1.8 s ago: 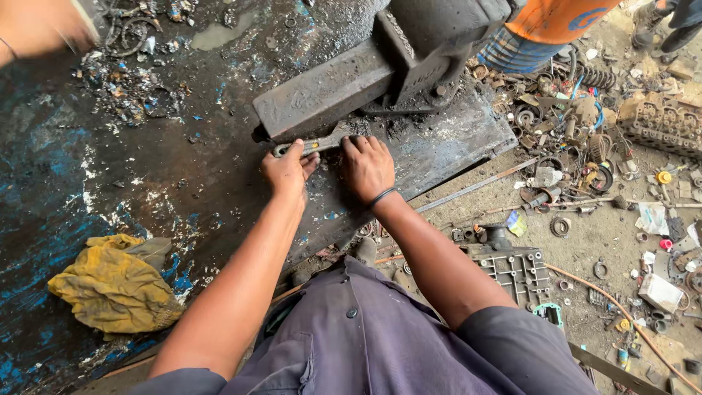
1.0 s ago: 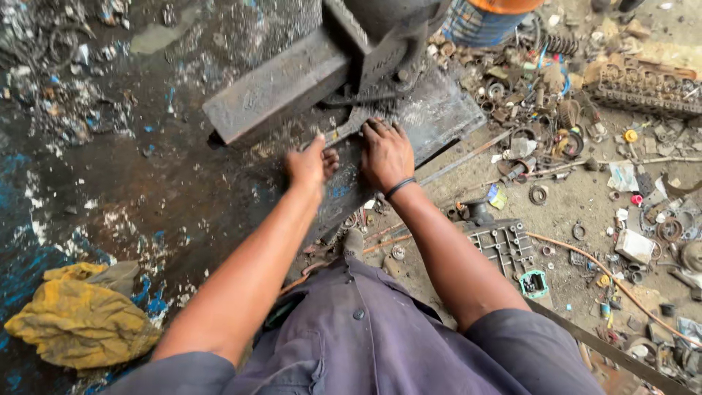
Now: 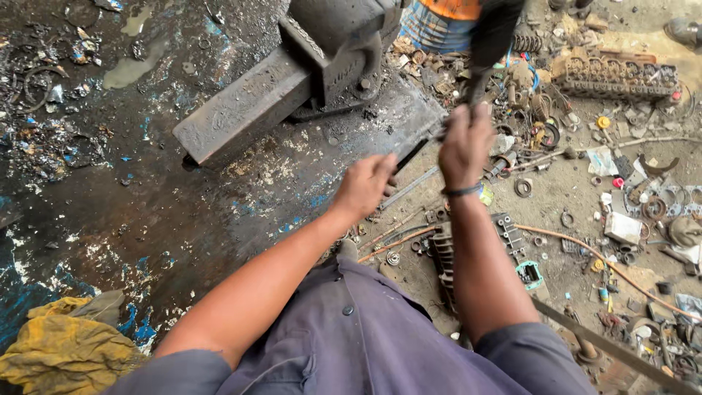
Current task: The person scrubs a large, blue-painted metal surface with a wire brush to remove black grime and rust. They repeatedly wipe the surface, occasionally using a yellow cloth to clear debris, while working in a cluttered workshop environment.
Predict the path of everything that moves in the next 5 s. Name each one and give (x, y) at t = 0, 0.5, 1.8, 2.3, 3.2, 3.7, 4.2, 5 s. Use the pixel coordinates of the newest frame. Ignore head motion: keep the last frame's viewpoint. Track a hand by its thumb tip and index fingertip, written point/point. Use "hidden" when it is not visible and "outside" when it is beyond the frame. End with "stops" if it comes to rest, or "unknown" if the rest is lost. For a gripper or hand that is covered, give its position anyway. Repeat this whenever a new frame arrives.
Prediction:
metal scraper with dark handle: (480, 75) (459, 93) (283, 174) (275, 157) (323, 131) (304, 156) (369, 139) (344, 149)
left hand: (390, 158)/(391, 173) (359, 167)/(356, 180) (279, 191)/(270, 169) (201, 184)/(199, 183) (292, 224)/(274, 207) (296, 222)/(276, 205) (296, 223)/(277, 207) (295, 222)/(277, 211)
right hand: (458, 112)/(454, 118) (458, 112)/(462, 112) (291, 190)/(290, 163) (213, 187)/(235, 181) (261, 151)/(272, 152) (261, 184)/(266, 180) (330, 168)/(332, 165) (333, 150)/(348, 148)

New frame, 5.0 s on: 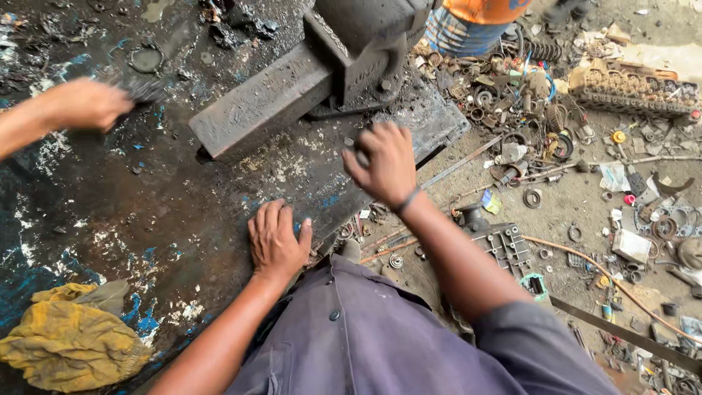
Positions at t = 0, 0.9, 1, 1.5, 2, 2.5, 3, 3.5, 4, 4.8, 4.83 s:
metal scraper with dark handle: (362, 151) (419, 126) (425, 120) (421, 130) (434, 113) (428, 99) (440, 82) (439, 86) (430, 135) (459, 97) (464, 100)
left hand: (307, 221)/(290, 209) (357, 219)/(345, 193) (366, 212)/(356, 186) (366, 205)/(366, 182) stops
right hand: (351, 152)/(366, 150) (426, 147)/(418, 137) (425, 151)/(416, 139) (431, 157)/(425, 146) (439, 141)/(434, 130) (431, 127)/(428, 118) (443, 107)/(437, 95) (451, 111)/(441, 101) (434, 159)/(427, 149) (472, 118)/(466, 111) (479, 122)/(474, 115)

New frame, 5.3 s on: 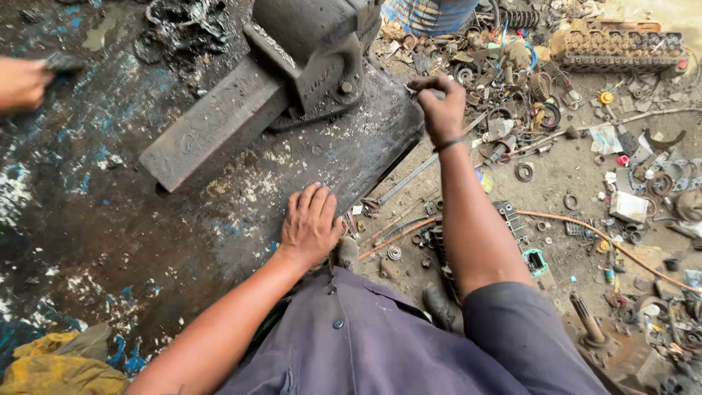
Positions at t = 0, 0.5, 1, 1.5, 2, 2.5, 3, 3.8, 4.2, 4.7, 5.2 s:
metal scraper with dark handle: (415, 92) (463, 86) (355, 179) (316, 165) (341, 185) (246, 234) (180, 227) (189, 218) (179, 223) (211, 197) (230, 159)
left hand: (339, 219)/(332, 196) (338, 222)/(330, 196) (334, 218)/(327, 196) (328, 223)/(325, 205) (220, 273)/(208, 261) (85, 367)/(57, 357) (126, 211)/(122, 185) (133, 185)/(146, 170) (131, 190)/(140, 172) stops
right hand: (425, 96)/(419, 87) (446, 99)/(443, 91) (358, 203)/(352, 197) (328, 207)/(321, 194) (346, 221)/(358, 194) (258, 275)/(260, 245) (173, 266)/(193, 228) (187, 250)/(200, 211) (186, 251)/(192, 215) (204, 215)/(209, 181) (219, 199)/(231, 168)

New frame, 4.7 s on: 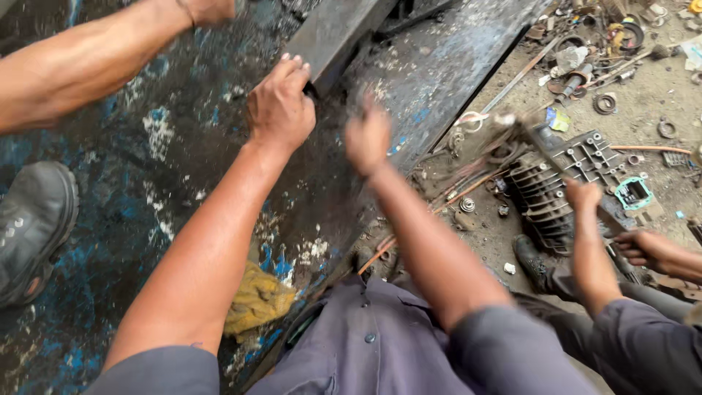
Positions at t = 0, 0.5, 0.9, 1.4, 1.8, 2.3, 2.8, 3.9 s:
metal scraper with dark handle: (360, 101) (377, 60) (376, 71) (401, 25) (407, 16) (390, 95) (385, 57) (407, 56)
right hand: (353, 121)/(358, 84) (363, 107)/(376, 71) (375, 110)/(377, 70) (392, 71)/(387, 37) (399, 50)/(391, 38) (399, 121)/(395, 104) (416, 65)/(399, 61) (447, 70)/(422, 48)

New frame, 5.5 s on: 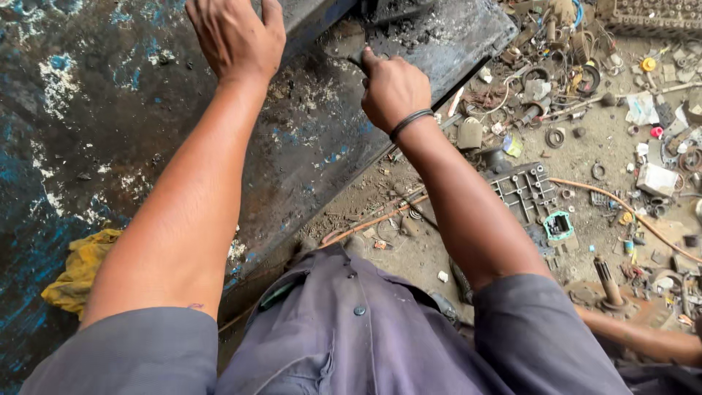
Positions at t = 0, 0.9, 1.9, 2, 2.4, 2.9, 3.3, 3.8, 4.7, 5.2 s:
metal scraper with dark handle: (351, 58) (416, 64) (421, 62) (418, 61) (410, 61) (412, 65) (509, 54) (401, 82) (406, 65) (386, 84)
left hand: outside (278, 5)/(260, 6) (277, 6)/(262, 13) (277, 7)/(263, 14) (281, 17)/(265, 13) (284, 17)/(264, 15) (282, 12)/(263, 13) (273, 16)/(257, 21) (275, 17)/(258, 20) (271, 12)/(254, 18)
right hand: (375, 80)/(365, 55) (426, 98)/(427, 73) (440, 84)/(433, 64) (444, 77)/(431, 63) (428, 83)/(422, 67) (424, 94)/(431, 68) (513, 54)/(505, 53) (416, 108)/(415, 87) (423, 90)/(426, 69) (399, 112)/(400, 86)

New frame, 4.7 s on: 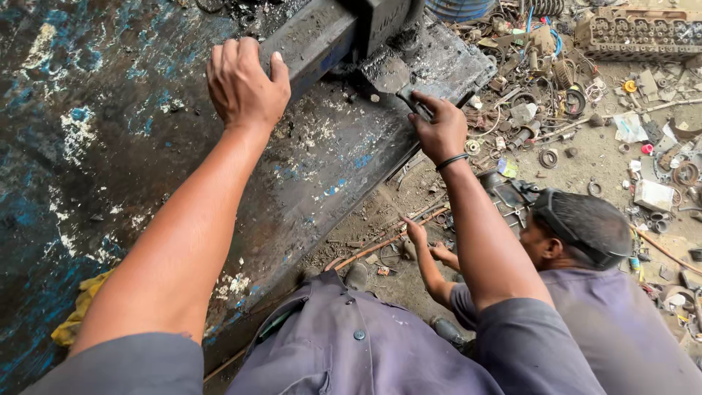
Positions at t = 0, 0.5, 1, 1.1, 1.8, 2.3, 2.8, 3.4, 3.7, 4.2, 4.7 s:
metal scraper with dark handle: (396, 89) (377, 108) (365, 101) (361, 100) (497, 56) (470, 60) (393, 93) (369, 75) (379, 51) (368, 68) (403, 52)
right hand: (413, 111)/(415, 92) (390, 134)/(390, 110) (385, 119)/(378, 107) (376, 130)/(372, 112) (482, 86)/(492, 71) (464, 87)/(475, 63) (396, 128)/(398, 95) (366, 107)/(387, 79) (357, 91)/(378, 64) (365, 100)/(387, 70) (386, 89)/(402, 60)

